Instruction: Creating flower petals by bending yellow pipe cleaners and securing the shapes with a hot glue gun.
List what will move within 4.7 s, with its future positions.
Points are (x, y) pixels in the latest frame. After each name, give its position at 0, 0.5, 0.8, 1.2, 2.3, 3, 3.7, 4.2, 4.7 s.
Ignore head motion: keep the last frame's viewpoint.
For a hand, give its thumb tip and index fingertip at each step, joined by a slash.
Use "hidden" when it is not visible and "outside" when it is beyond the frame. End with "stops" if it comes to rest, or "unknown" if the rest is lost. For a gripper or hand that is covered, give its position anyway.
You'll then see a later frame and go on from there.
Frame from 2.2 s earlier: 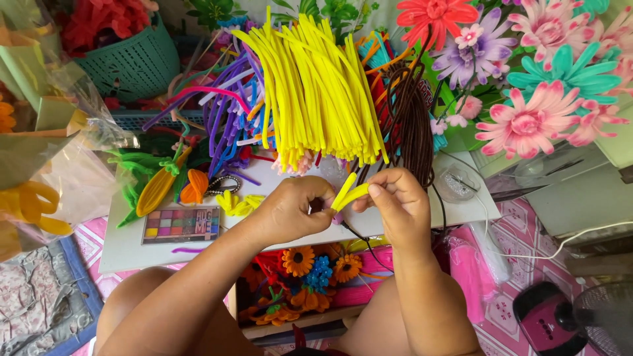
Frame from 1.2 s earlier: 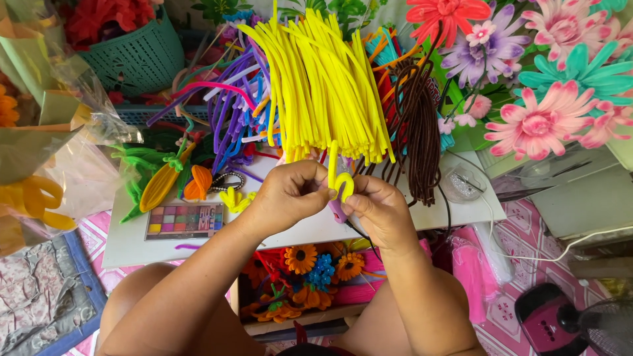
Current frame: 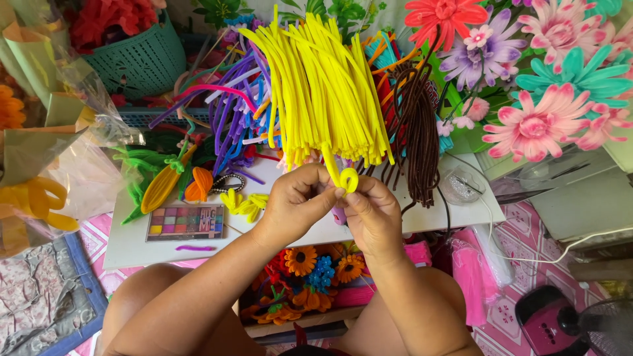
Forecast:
bent yellow pipe cleaner petal: (343, 178) (347, 182) (350, 183) (357, 184) (367, 207) (371, 211) (369, 220) (364, 200) (354, 207)
left hand: (342, 192)/(337, 195) (346, 196)/(344, 198) (347, 197)/(344, 197) (345, 200)/(348, 199) (356, 220)/(351, 231) (356, 229)/(353, 238) (355, 234)/(349, 248) (344, 218)/(344, 211) (331, 224)/(328, 228)
right hand: (351, 194)/(349, 189) (353, 198)/(352, 189) (346, 201)/(344, 194) (346, 203)/(348, 195) (376, 220)/(366, 203) (380, 224)/(374, 217) (368, 242)/(352, 217) (353, 209)/(355, 206) (367, 210)/(355, 193)

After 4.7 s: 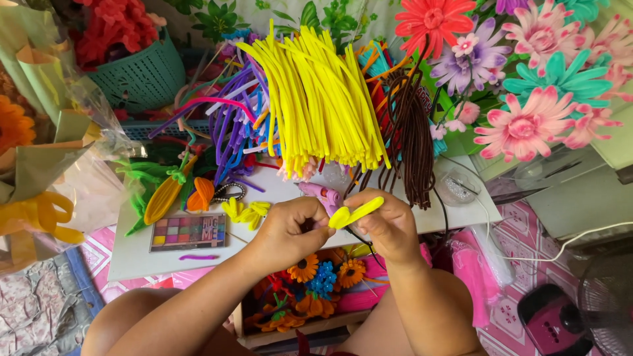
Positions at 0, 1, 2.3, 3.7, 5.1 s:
bent yellow pipe cleaner petal: (347, 215) (328, 201) (316, 187) (313, 185) (333, 207)
pink hot glue gun: (323, 196) hidden (383, 245) (385, 246) (329, 221)
left hand: (325, 232)/(323, 235) (322, 218)/(322, 211) (309, 207)/(303, 211) (306, 206)/(306, 209) (310, 211)/(310, 212)
right hand: (359, 217)/(348, 201) (316, 223)/(326, 214) (374, 263)/(365, 241) (373, 261)/(369, 246) (366, 210)/(361, 205)

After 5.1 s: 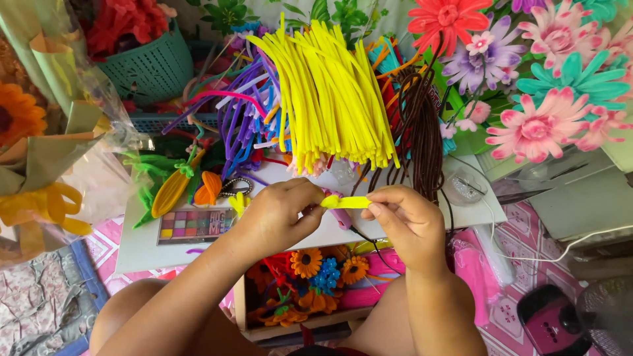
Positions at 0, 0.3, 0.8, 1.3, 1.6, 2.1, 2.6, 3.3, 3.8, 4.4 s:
bent yellow pipe cleaner petal: (342, 202) (343, 199) (338, 194) (342, 193) (345, 191) (353, 195) (365, 189) (349, 201) (352, 210) (343, 215)
left hand: (319, 205)/(319, 207) (322, 207)/(324, 209) (326, 207)/(325, 207) (334, 204)/(330, 206) (337, 200)/(332, 205) (343, 205)/(340, 210) (336, 196)/(334, 198) (341, 211)/(339, 214) (349, 226)/(345, 230) (339, 231)/(334, 239)
right hand: (374, 206)/(370, 201) (377, 208)/(378, 199) (349, 204)/(350, 205) (347, 204)/(345, 212) (345, 204)/(342, 213) (348, 206)/(346, 219) (361, 199)/(360, 212) (349, 212)/(347, 222) (352, 222)/(347, 232) (375, 209)/(376, 208)

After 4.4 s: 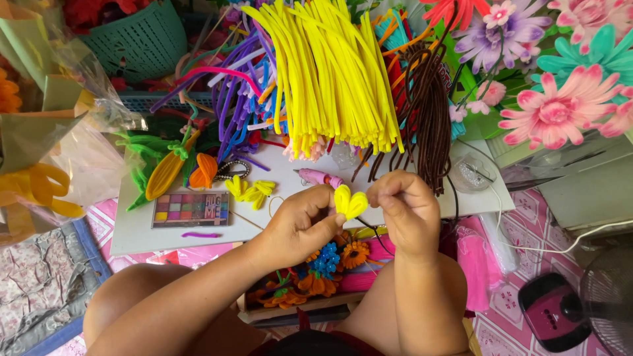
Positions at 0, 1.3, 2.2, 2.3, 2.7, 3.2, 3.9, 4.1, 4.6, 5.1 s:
bent yellow pipe cleaner petal: (349, 203) (360, 226) (370, 238) (370, 240) (372, 234) (367, 231) (365, 219) (365, 219) (354, 207) (350, 202)
left hand: (345, 221)/(339, 228) (351, 238)/(345, 244) (357, 241)/(355, 251) (357, 243)/(354, 253) (359, 234)/(352, 239) (350, 237)/(345, 244) (355, 224)/(349, 240) (349, 217)/(348, 236) (344, 220)/(340, 219) (339, 205)/(335, 207)
right hand: (384, 196)/(385, 194) (371, 244)/(367, 227) (388, 243)/(371, 219) (380, 243)/(367, 227) (381, 230)/(372, 222) (410, 221)/(383, 206) (391, 212)/(379, 213) (374, 218)/(364, 197) (365, 210)/(362, 190) (350, 211)/(353, 215)

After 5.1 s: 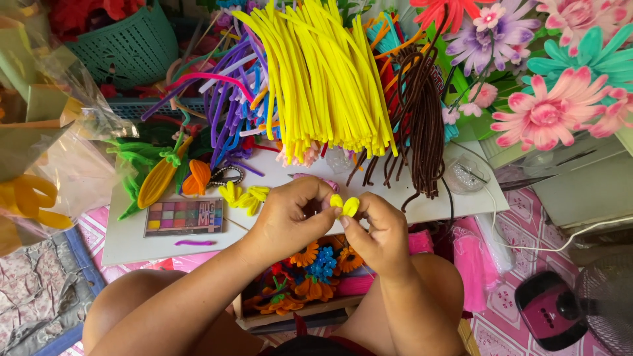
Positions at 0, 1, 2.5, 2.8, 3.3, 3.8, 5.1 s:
bent yellow pipe cleaner petal: (344, 206) (346, 219) (338, 248) (335, 246) (332, 212) (339, 209) (355, 254)
left hand: (332, 209)/(328, 211) (332, 228)/(340, 225) (339, 242)/(338, 240) (331, 239)/(335, 237) (324, 222)/(325, 217) (338, 223)/(333, 230) (343, 258)/(340, 254)
right hand: (344, 215)/(347, 218) (356, 230)/(357, 247) (350, 255)/(356, 263) (347, 250)/(352, 262) (339, 227)/(334, 240) (346, 224)/(345, 237) (361, 249)/(354, 240)

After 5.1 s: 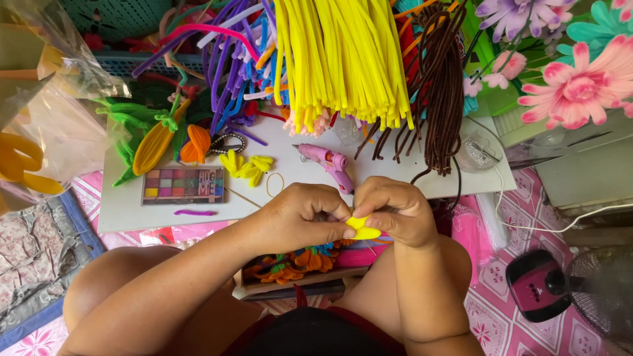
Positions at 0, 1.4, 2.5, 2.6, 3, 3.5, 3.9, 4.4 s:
left hand: (349, 233)/(346, 229) (342, 227)/(332, 235) (235, 133)/(237, 130) (231, 129)/(234, 124) (328, 188)/(325, 179) (334, 167)/(334, 166) (344, 176)/(340, 157) (320, 124)/(313, 109)
right hand: (368, 224)/(360, 215) (365, 224)/(358, 202) (346, 193)/(341, 196) (344, 190)/(335, 193) (351, 197)/(329, 178) (366, 220)/(343, 162) (370, 220)/(350, 178) (411, 89)/(399, 79)

